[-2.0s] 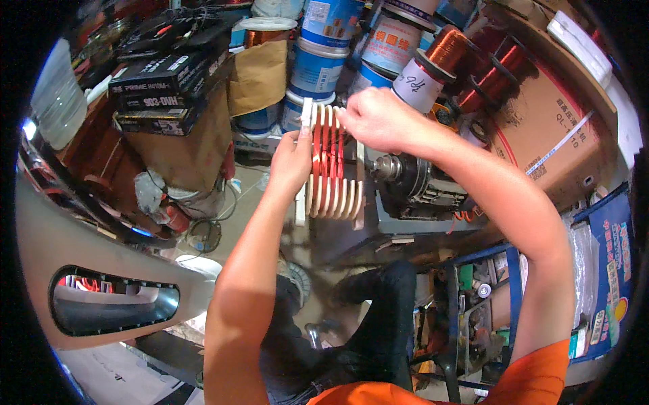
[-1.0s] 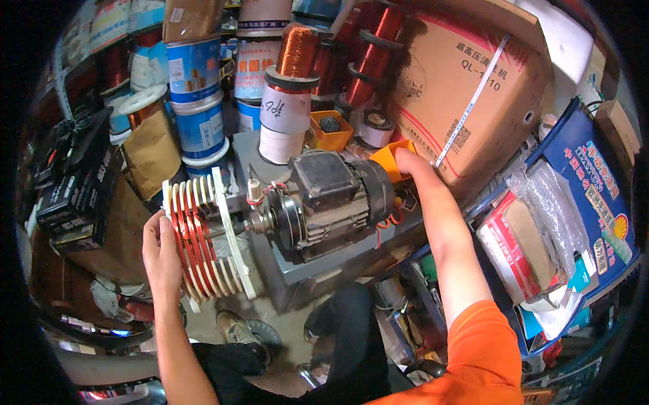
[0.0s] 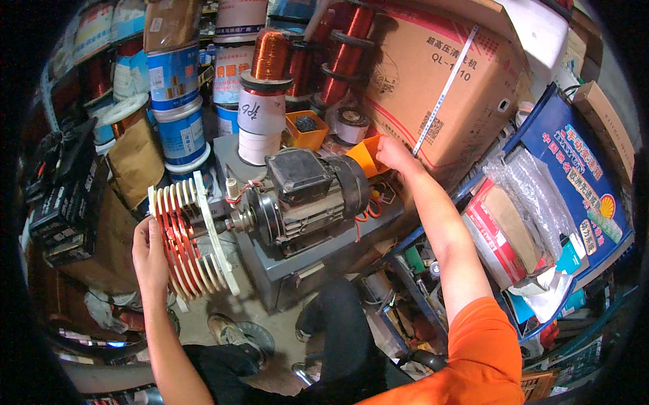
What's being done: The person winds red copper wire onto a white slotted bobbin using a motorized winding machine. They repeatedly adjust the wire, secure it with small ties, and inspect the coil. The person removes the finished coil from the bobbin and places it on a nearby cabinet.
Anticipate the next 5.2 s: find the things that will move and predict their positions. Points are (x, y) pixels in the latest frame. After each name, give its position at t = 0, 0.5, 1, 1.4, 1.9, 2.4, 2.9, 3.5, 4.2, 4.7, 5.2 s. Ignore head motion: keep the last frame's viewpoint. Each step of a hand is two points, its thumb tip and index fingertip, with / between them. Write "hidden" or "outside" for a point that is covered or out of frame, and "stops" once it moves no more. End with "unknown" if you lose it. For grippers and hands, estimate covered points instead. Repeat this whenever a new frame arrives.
small black twist tie: hidden (387, 144) (220, 186) (142, 237) (136, 231) (158, 239) (178, 237) (173, 237) (167, 230) (172, 234) (163, 235)
left hand: (152, 222)/(156, 219) (156, 220)/(159, 218) (133, 220)/(146, 219) (136, 236)/(144, 230) (113, 235)/(121, 228) (136, 220)/(151, 218) (168, 232)/(171, 229) stops
right hand: (379, 155)/(382, 152) (385, 145)/(387, 145) (251, 203)/(245, 196) (165, 253)/(168, 246) (155, 231)/(160, 230) (175, 249)/(180, 246) (188, 245)/(194, 243) (181, 242)/(186, 238) (167, 229)/(175, 222) (177, 227)/(170, 215) (168, 236)/(169, 231)

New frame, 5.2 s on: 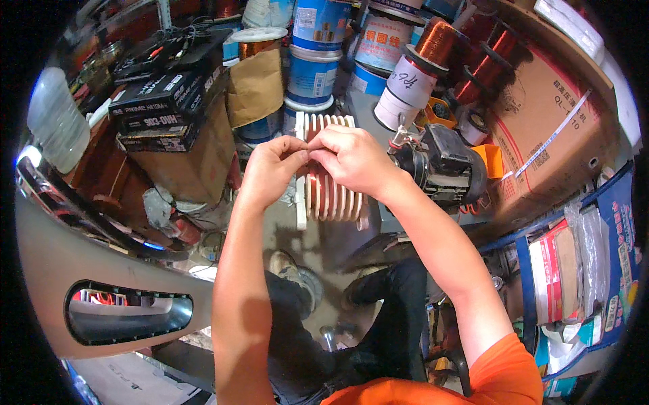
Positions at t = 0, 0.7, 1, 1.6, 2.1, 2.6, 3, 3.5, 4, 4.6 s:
white slotted bobbin with red copper coil: (330, 172) (330, 172) (330, 170) (325, 171) (327, 168) (328, 169) (327, 170) (328, 167) (314, 164) (318, 166)
left hand: (309, 153)/(309, 153) (299, 140)/(292, 126) (293, 136)/(300, 139) (291, 135)/(307, 144) (295, 131)/(309, 143) (303, 130)/(309, 142) (304, 132)/(307, 142) (281, 137)/(294, 146) (277, 137)/(291, 148) (287, 115)/(294, 115)
right hand: (317, 153)/(319, 150) (335, 165)/(327, 147) (325, 163)/(321, 156) (330, 160)/(312, 149) (318, 149)/(340, 156) (322, 148)/(340, 151) (327, 164)/(336, 155) (334, 133)/(344, 137) (337, 241)/(339, 233) (321, 236)/(315, 235)

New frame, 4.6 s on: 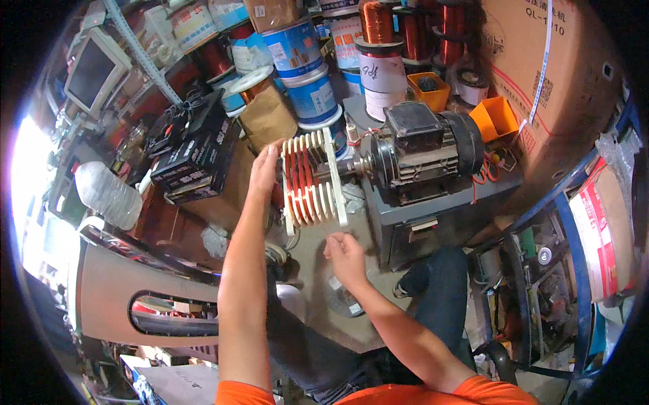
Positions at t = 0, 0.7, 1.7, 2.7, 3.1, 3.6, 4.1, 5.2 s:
orange-handled scissors: (486, 170) (486, 170) (476, 168) (500, 163) (402, 257) (353, 261) (355, 263) hidden
loose strand of red copper wire: (330, 233) (317, 236) (308, 235) (313, 242) (311, 237) (313, 235) (316, 236) (300, 274)
left hand: (272, 148)/(282, 144) (312, 240)/(314, 221) (316, 236)/(308, 225) (328, 246)/(325, 239) (333, 249)/(322, 226) (335, 255)/(319, 224) (335, 255)/(319, 227) (302, 275)/(299, 265)
right hand: (327, 241)/(324, 241) (327, 241)/(323, 242) (486, 166)/(487, 164) (497, 164)/(491, 148) (401, 271)/(389, 254) (358, 265)/(357, 252) (358, 267)/(357, 256) (421, 263)/(423, 263)

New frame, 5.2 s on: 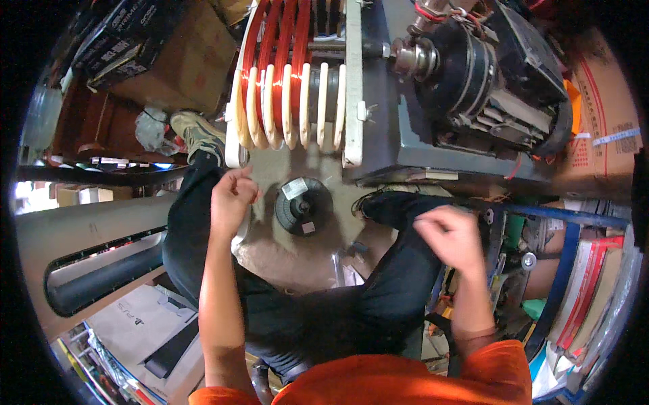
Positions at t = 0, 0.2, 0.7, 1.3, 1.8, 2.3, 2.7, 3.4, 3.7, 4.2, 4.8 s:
loose strand of red copper wire: (250, 186) (253, 214) (301, 209) (346, 205) (345, 200) (348, 203) (348, 202) (334, 208) (335, 201) (336, 199) (334, 205)
left hand: (253, 188)/(250, 172) (251, 219)/(248, 212) (307, 240)/(306, 238) (305, 234)/(305, 232) (313, 233)/(314, 235) (315, 236)/(316, 236) (315, 234)/(316, 233) (317, 227)/(314, 223) (324, 206)/(324, 202) (322, 205)/(322, 204) (319, 207)/(320, 206)
right hand: (422, 223)/(423, 221) (317, 228)/(321, 218) (323, 258)/(324, 255) (350, 198)/(351, 198) (351, 196)/(352, 194) (352, 199)/(352, 198) (354, 199)/(354, 199) (343, 198)/(341, 196) (346, 201)/(345, 202) (346, 203)/(342, 194) (340, 201)/(342, 201)

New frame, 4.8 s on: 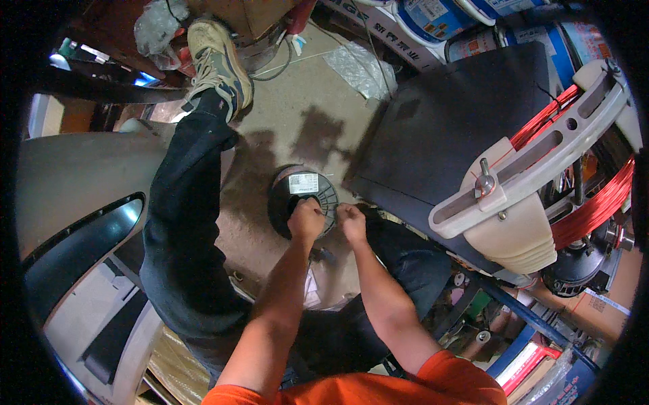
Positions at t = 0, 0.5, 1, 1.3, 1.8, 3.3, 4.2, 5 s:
white slotted bobbin with red copper coil: (540, 174) (540, 174) (540, 174) (540, 174) (540, 174) (563, 143) (551, 159) (566, 179)
left hand: (317, 211)/(318, 209) (294, 212)/(292, 212) (292, 218)/(291, 217) (297, 224)/(294, 223) (307, 242)/(304, 245) unknown
right hand: (337, 209)/(338, 209) (315, 210)/(335, 204) (317, 205)/(335, 203) (314, 208)/(338, 201) (387, 248)/(384, 241) (580, 366)/(587, 350) unknown

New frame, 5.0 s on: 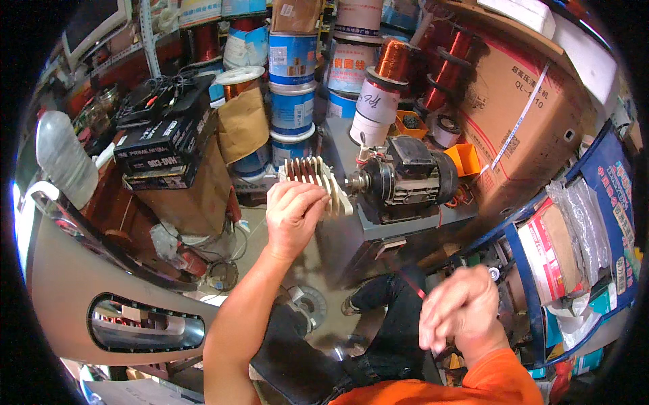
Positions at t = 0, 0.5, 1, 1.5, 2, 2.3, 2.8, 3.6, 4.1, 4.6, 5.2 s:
loose strand of red copper wire: (414, 287) (405, 198) (357, 165) (326, 177) (301, 160) (306, 161) (324, 189) hidden hidden hidden hidden
left hand: (323, 200)/(321, 195) (316, 199)/(316, 195) (316, 204)/(317, 197) (317, 195)/(314, 183) (310, 186)/(292, 152) (308, 186)/(297, 155) (301, 202)/(295, 185) (303, 204)/(274, 184) (265, 169)/(273, 171) (268, 171)/(271, 172) (265, 171)/(265, 172)
right hand: (441, 335)/(431, 328) (428, 208)/(426, 208) (380, 172)/(372, 167) (344, 185)/(340, 181) (318, 175)/(307, 165) (321, 167)/(324, 161) (329, 187)/(329, 192) (330, 194)/(331, 186) (334, 171)/(345, 141) (338, 185)/(343, 158) (338, 186)/(342, 158)

